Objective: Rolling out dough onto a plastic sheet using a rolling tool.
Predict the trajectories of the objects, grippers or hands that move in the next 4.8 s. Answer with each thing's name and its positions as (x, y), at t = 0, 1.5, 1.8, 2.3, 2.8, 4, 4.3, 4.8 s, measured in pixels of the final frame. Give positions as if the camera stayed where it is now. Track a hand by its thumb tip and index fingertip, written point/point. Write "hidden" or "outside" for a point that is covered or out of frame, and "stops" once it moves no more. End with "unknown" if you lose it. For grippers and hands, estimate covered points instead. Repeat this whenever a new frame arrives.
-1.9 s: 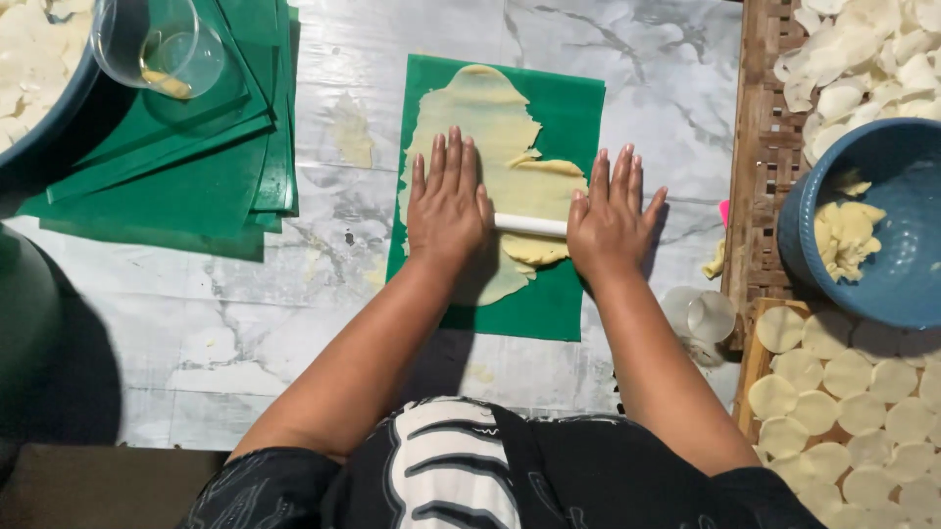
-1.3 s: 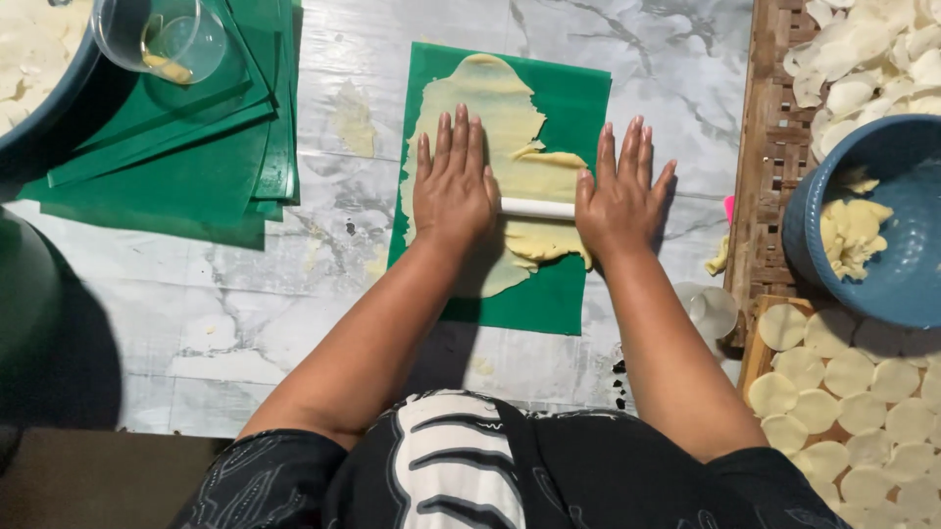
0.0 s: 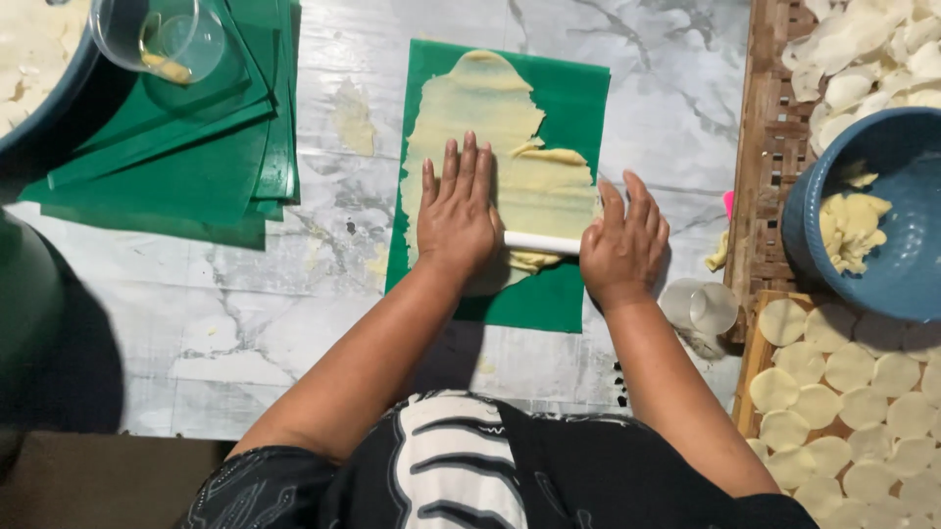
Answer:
white rolling pin: (538, 242) (536, 241) (548, 239) (511, 193) (540, 238) (531, 238) (525, 267) (526, 264)
left hand: (490, 205)/(486, 148) (502, 208)/(485, 167) (474, 258)/(484, 235) (449, 237)/(437, 222) (488, 240)/(490, 224) (489, 176)/(478, 132) (485, 247)/(473, 199) (487, 233)/(476, 187)
right hand: (598, 223)/(605, 185) (574, 218)/(594, 175) (616, 295)/(625, 271) (562, 248)/(568, 245) (596, 216)/(609, 186) (584, 185)/(595, 149) (574, 248)/(589, 208) (556, 269)/(575, 251)

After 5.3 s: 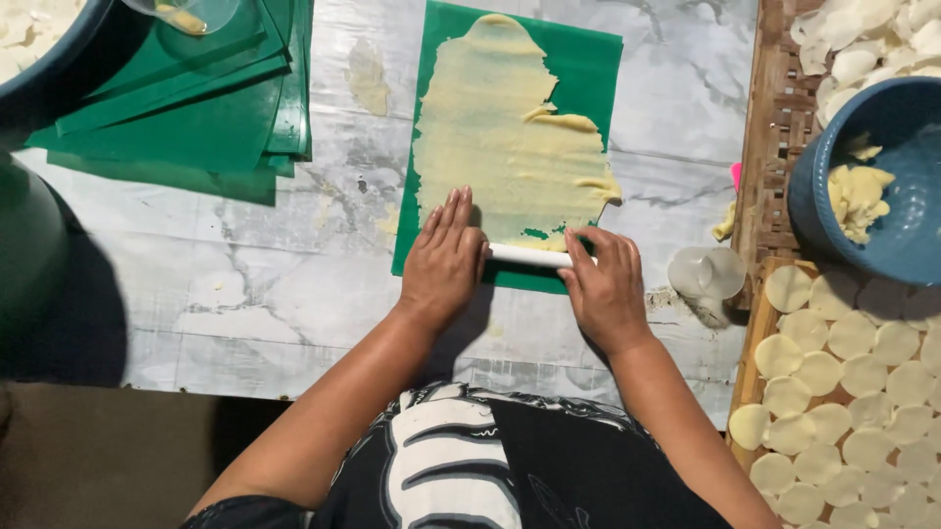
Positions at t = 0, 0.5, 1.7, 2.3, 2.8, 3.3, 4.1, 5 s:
white rolling pin: (528, 256) (527, 254) (538, 226) (532, 238) (528, 246) (492, 215) (492, 254) (529, 190)
left hand: (492, 242)/(480, 236) (489, 216)/(479, 171) (501, 185)/(492, 136) (495, 213)/(484, 163) (492, 244)/(486, 199) (449, 180)/(436, 133) (437, 218)/(421, 170) (491, 151)/(476, 106)
right hand: (559, 267)/(567, 233) (548, 261)/(583, 259) (594, 211)/(604, 185) (581, 230)/(596, 191) (557, 256)/(581, 216) (534, 193)/(563, 150) (541, 233)/(553, 189) (561, 170)/(591, 124)

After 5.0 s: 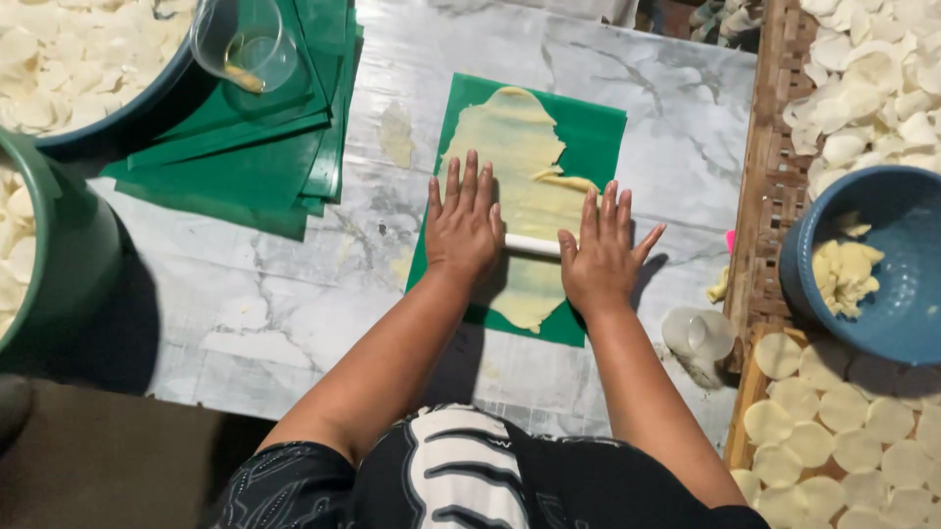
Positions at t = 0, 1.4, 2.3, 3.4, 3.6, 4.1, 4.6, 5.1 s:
white rolling pin: (532, 245) (542, 210) (536, 254) (520, 325) (534, 289) (561, 167) (551, 174) (552, 166)
left hand: (499, 208)/(489, 168) (508, 192)/(499, 154) (500, 220)/(486, 180) (464, 330)/(472, 299) (471, 287)/(488, 271) (506, 153)/(524, 145) (520, 149)/(513, 116) (514, 124)/(506, 75)
right hand: (562, 230)/(592, 191) (561, 225)/(600, 186) (577, 241)/(618, 209) (573, 347)/(570, 315) (594, 303)/(585, 275) (617, 199)/(613, 159) (589, 166)/(625, 136) (594, 143)/(626, 110)

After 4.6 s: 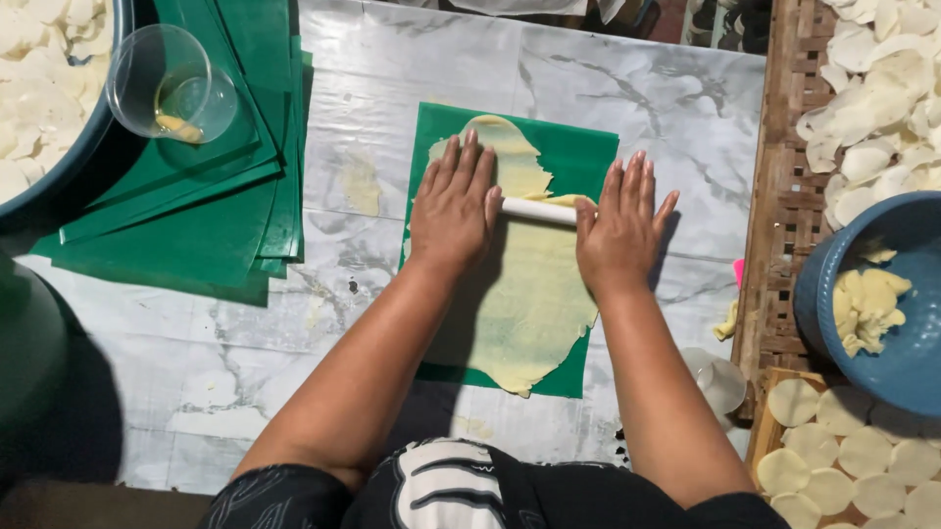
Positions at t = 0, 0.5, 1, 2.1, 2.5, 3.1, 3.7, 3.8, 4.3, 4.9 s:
white rolling pin: (537, 212) (538, 202) (522, 199) (508, 155) (519, 220) (542, 214) (545, 217) (546, 210) (537, 217) (530, 212)
small scrap of yellow dough: hidden hidden hidden hidden (573, 168) (575, 171) (547, 198) (547, 198) hidden hidden
left hand: (500, 190)/(490, 149) (491, 158)/(479, 104) (468, 160)/(463, 114) (470, 96)/(450, 38) (474, 198)/(467, 158) (517, 213)/(524, 201) (518, 210)/(520, 198) (524, 196)/(524, 153) (509, 210)/(503, 163) (500, 201)/(490, 153)
right hand: (579, 199)/(618, 162) (583, 175)/(618, 134) (555, 220)/(553, 190) (536, 114)/(571, 67) (526, 229)/(521, 199) (590, 164)/(596, 153) (585, 200)/(599, 200) (591, 193)/(614, 158) (567, 221)/(605, 183) (558, 214)/(589, 173)

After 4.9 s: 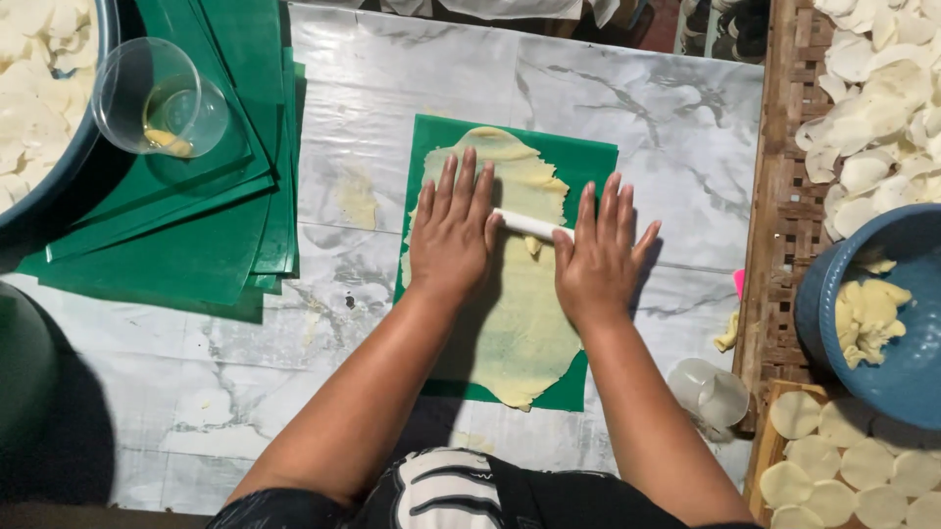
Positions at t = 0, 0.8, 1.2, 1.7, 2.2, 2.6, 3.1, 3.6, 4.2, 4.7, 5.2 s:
white rolling pin: (529, 226) (538, 218) (528, 243) (537, 191) (530, 219) (538, 177) (521, 227) (527, 217) (528, 235) (510, 298) (467, 233)
left hand: (499, 215)/(488, 167) (502, 157)/(496, 105) (491, 218)/(483, 171) (498, 165)/(489, 125) (487, 215)/(474, 166) (494, 127)/(482, 76) (481, 235)/(474, 188) (493, 198)/(477, 153) (492, 154)/(471, 104) (469, 298)/(458, 251) (426, 245)/(406, 201)
right hand: (558, 228)/(588, 186) (577, 173)/(608, 132) (559, 234)/(588, 191) (571, 201)/(581, 177) (564, 238)/(602, 194) (581, 136)/(605, 96) (553, 268)/(583, 219) (547, 224)/(590, 176) (578, 175)/(611, 137) (543, 315)/(570, 270) (493, 256)/(520, 203)

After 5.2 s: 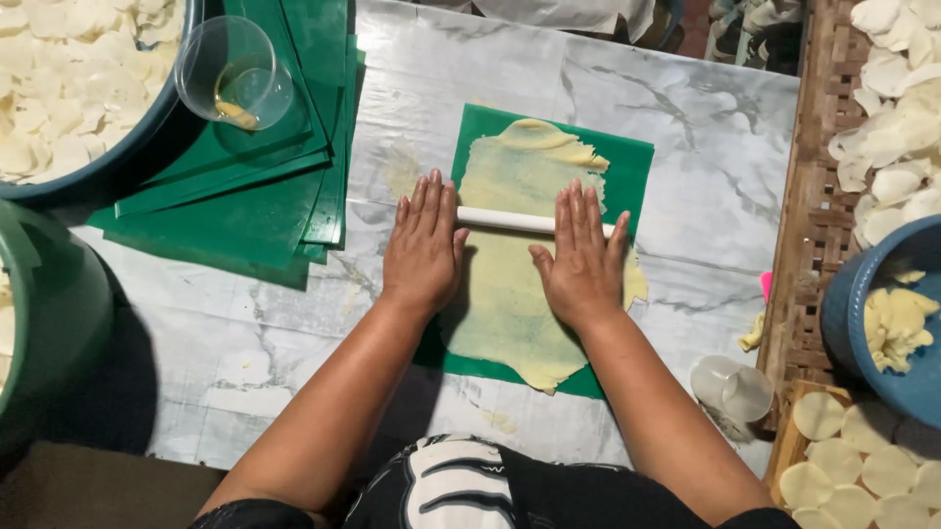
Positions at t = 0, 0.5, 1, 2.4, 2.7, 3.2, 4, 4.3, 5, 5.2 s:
white rolling pin: (507, 220) (512, 149) (505, 191) (531, 324) (532, 331) (522, 360) (524, 411) (557, 341) (574, 254) (581, 238)
left hand: (468, 229)/(452, 186) (475, 70)/(454, 29) (462, 164)/(448, 126) (486, 304)/(479, 256) (491, 264)/(464, 218) (474, 327)/(465, 275) (460, 402)/(469, 383) (498, 333)/(512, 314) (544, 187)/(535, 135) (553, 150)/(539, 101)
right hand: (530, 244)/(560, 195) (544, 85)/(577, 47) (525, 192)/(550, 144) (578, 317)/(595, 276) (586, 281)/(612, 240) (575, 341)/(587, 298) (588, 429)/(576, 406) (594, 373)/(623, 339) (620, 205)/(651, 168) (641, 171)/(671, 146)

